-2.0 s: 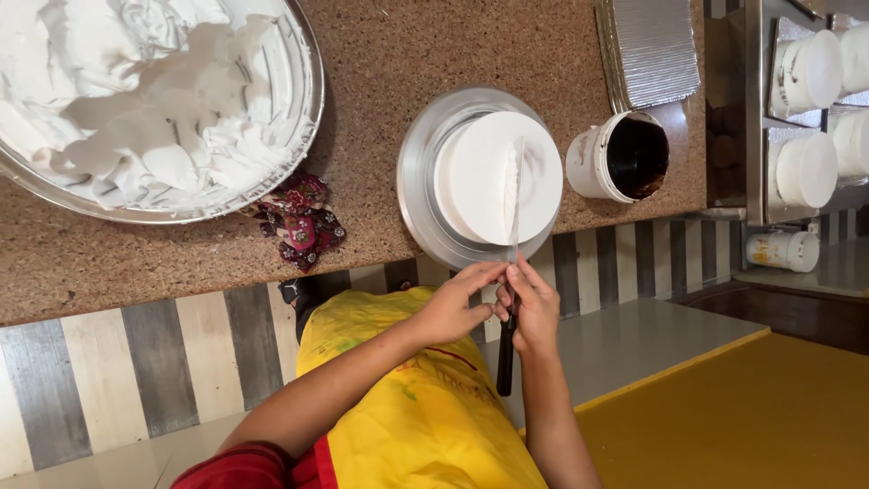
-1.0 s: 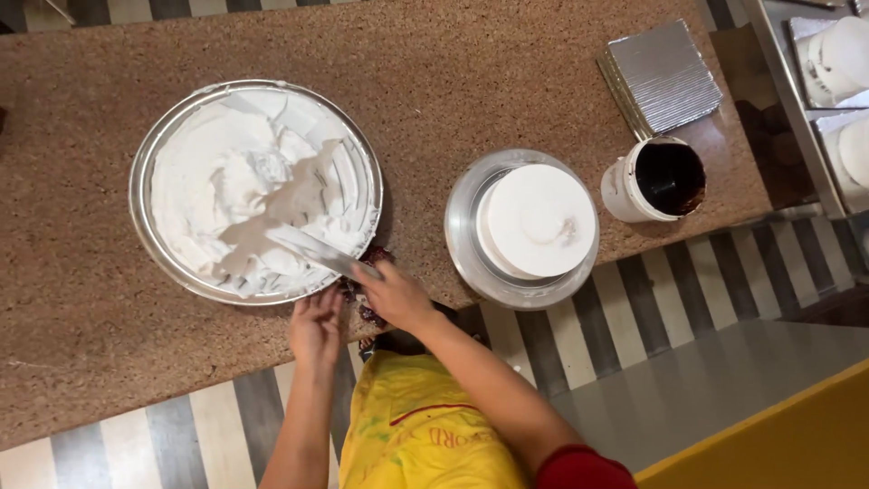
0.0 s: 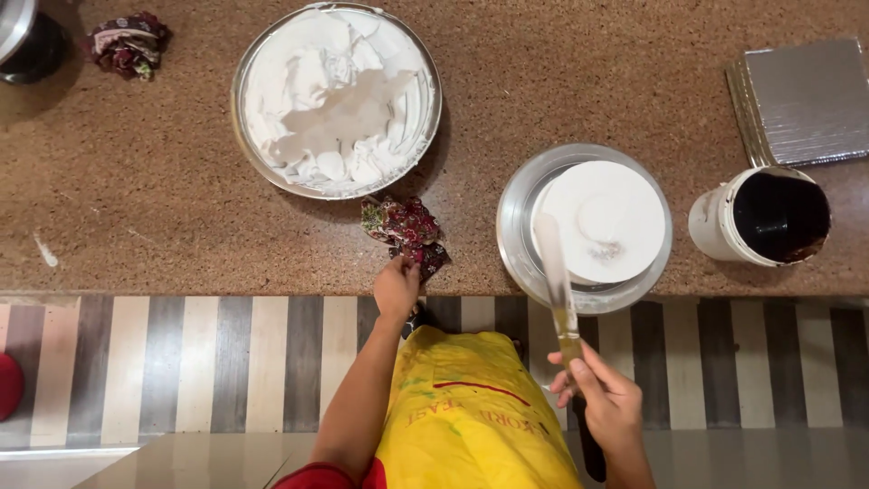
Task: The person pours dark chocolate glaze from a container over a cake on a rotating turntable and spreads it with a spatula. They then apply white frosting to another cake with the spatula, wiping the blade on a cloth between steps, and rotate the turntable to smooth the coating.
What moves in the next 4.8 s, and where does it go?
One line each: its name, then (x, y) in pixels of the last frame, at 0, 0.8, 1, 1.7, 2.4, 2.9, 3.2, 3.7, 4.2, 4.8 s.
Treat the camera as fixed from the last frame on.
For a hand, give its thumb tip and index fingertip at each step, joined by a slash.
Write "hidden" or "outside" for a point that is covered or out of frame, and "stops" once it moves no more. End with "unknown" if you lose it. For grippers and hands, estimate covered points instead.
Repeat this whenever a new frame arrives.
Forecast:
metal spatula with black handle: (565, 326) (483, 295) (409, 270) (492, 364) (672, 455) (684, 422) (710, 394) (672, 375) (679, 377) (705, 383)
maroon patterned cloth: (406, 234) (361, 250) (368, 249) (386, 244) (458, 270) stops
white tub of chocolate glaze: (763, 217) (763, 217) (763, 217) (763, 217) (729, 214) (820, 215) outside (709, 161) (669, 163) (660, 156)
left hand: (419, 265)/(411, 264) (327, 263)/(350, 248) (351, 269)/(360, 258) (364, 256)/(363, 255) (690, 215)/(672, 206) (757, 210)/(748, 206) (787, 158)/(779, 154) (602, 157)/(589, 145) (587, 163)/(571, 150) (583, 157)/(568, 144)
right hand: (578, 365)/(571, 336) (497, 335)/(489, 311) (427, 301)/(420, 288) (514, 390)/(517, 400) (672, 480)/(666, 470) (680, 447)/(673, 439) (713, 419)/(702, 411) (676, 403)/(668, 393) (681, 408)/(673, 397) (707, 412)/(695, 401)

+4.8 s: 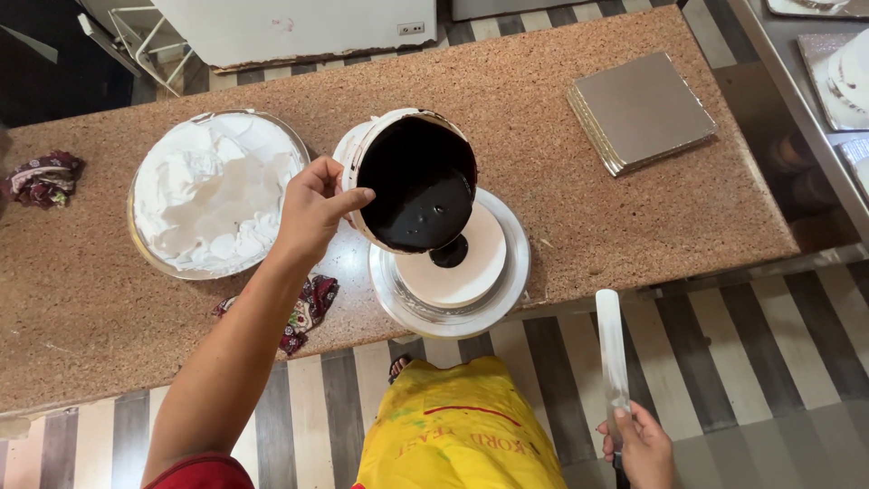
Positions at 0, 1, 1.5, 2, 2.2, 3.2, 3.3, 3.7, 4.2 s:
metal spatula with black handle: (615, 380) (512, 283) (499, 297) (485, 257) (583, 300) (545, 299) (541, 299) (529, 298) (496, 293)
white tub of chocolate glaze: (407, 181) (401, 177) (391, 170) (385, 167) (390, 165) (611, 209) stops
left hand: (368, 194)/(351, 185) (353, 186)/(335, 182) (344, 182)/(330, 181) (327, 174)/(316, 180) (327, 168)/(315, 178) (587, 281)/(580, 276) (564, 331)/(561, 319) (406, 330)/(395, 298) (410, 338)/(412, 318)
right hand: (619, 410)/(612, 401) (537, 326)/(535, 301) (526, 342)/(523, 313) (508, 306)/(503, 269) (602, 359)/(605, 322) unknown

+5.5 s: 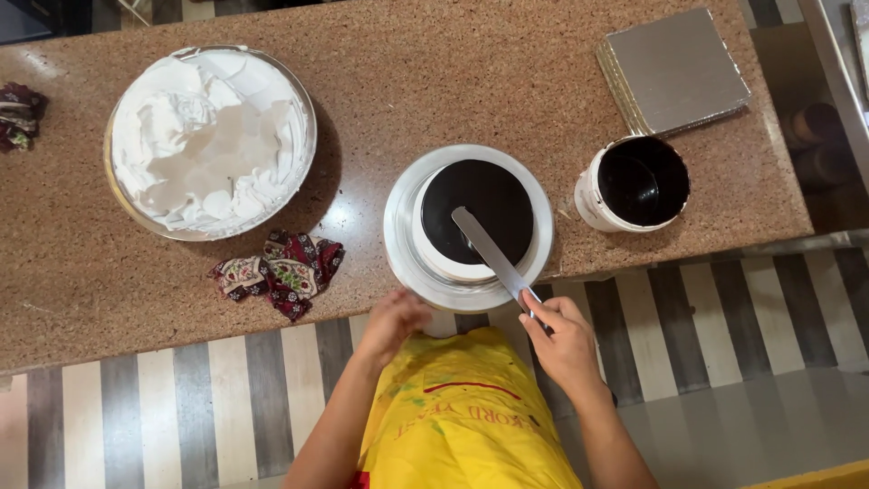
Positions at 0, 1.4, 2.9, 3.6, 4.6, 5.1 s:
metal spatula with black handle: (504, 270) (503, 273) (492, 275) (683, 231) (517, 286) (506, 285)
left hand: (423, 310)/(429, 298) (406, 298)/(411, 285) (409, 307)/(417, 296) (415, 315)/(416, 290) (420, 307)/(425, 296) (402, 292)/(410, 281)
right hand: (523, 318)/(525, 292) (517, 322)/(521, 294) (511, 324)/(513, 296) (674, 245)/(679, 227) (529, 328)/(533, 299) (518, 328)/(522, 300)

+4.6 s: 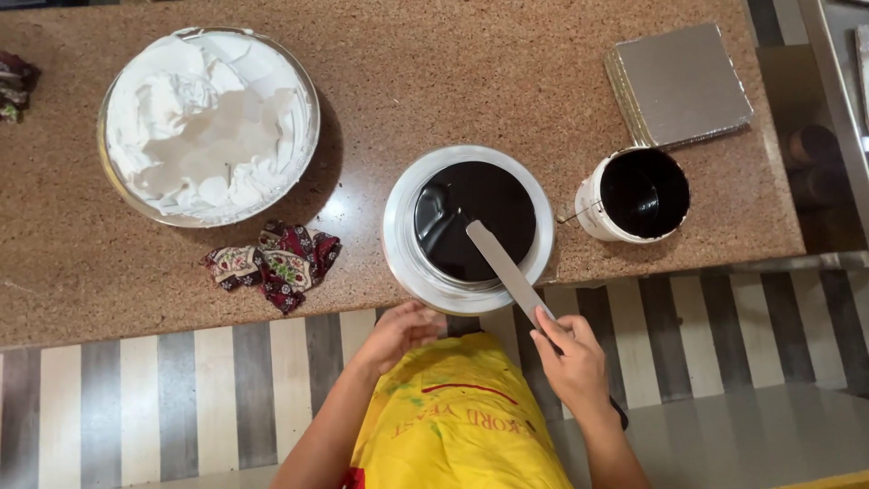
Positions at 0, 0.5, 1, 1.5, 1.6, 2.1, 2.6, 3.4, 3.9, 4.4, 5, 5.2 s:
metal spatula with black handle: (523, 292) (512, 290) (515, 287) (512, 285) (511, 285) (499, 288) (686, 248) (745, 294) (465, 193) (438, 194) (450, 195) (448, 196)
round metal cake turntable: (468, 231) (472, 233) (473, 233) (474, 232) (472, 233) (474, 232) (482, 230) (490, 221) (511, 210) (527, 201) (531, 196) (529, 194)
round frosted cake: (474, 221) (478, 225) (479, 224) (480, 224) (478, 223) (478, 223) (486, 220) (499, 210) (537, 193) (554, 187) (559, 182) (558, 179)
left hand: (422, 307)/(427, 296) (406, 291)/(413, 280) (421, 308)/(428, 303) (421, 310)/(425, 305) (425, 319)/(434, 307) (406, 302)/(410, 280) (437, 301)/(433, 277) (453, 288)/(449, 271) (480, 277)/(476, 256) (485, 268)/(486, 248) (470, 255)/(468, 233) (480, 261)/(484, 240)
right hand: (533, 335)/(538, 306) (522, 334)/(528, 307) (523, 330)/(529, 302) (522, 330)/(528, 303) (521, 331)/(527, 304) (514, 333)/(516, 306) (667, 266)/(669, 252) (788, 333)/(781, 312) (505, 196)/(485, 174) (451, 188)/(445, 176) (468, 192)/(457, 180) (465, 191)/(455, 180)

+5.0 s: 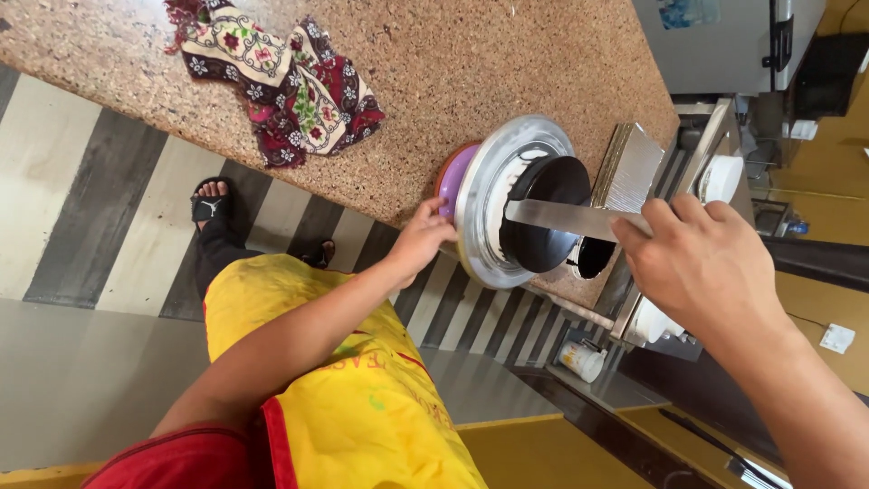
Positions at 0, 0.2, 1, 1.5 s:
left hand: (453, 232)/(447, 200) (458, 244)/(459, 219) (449, 227)/(452, 199) (446, 222)/(444, 194)

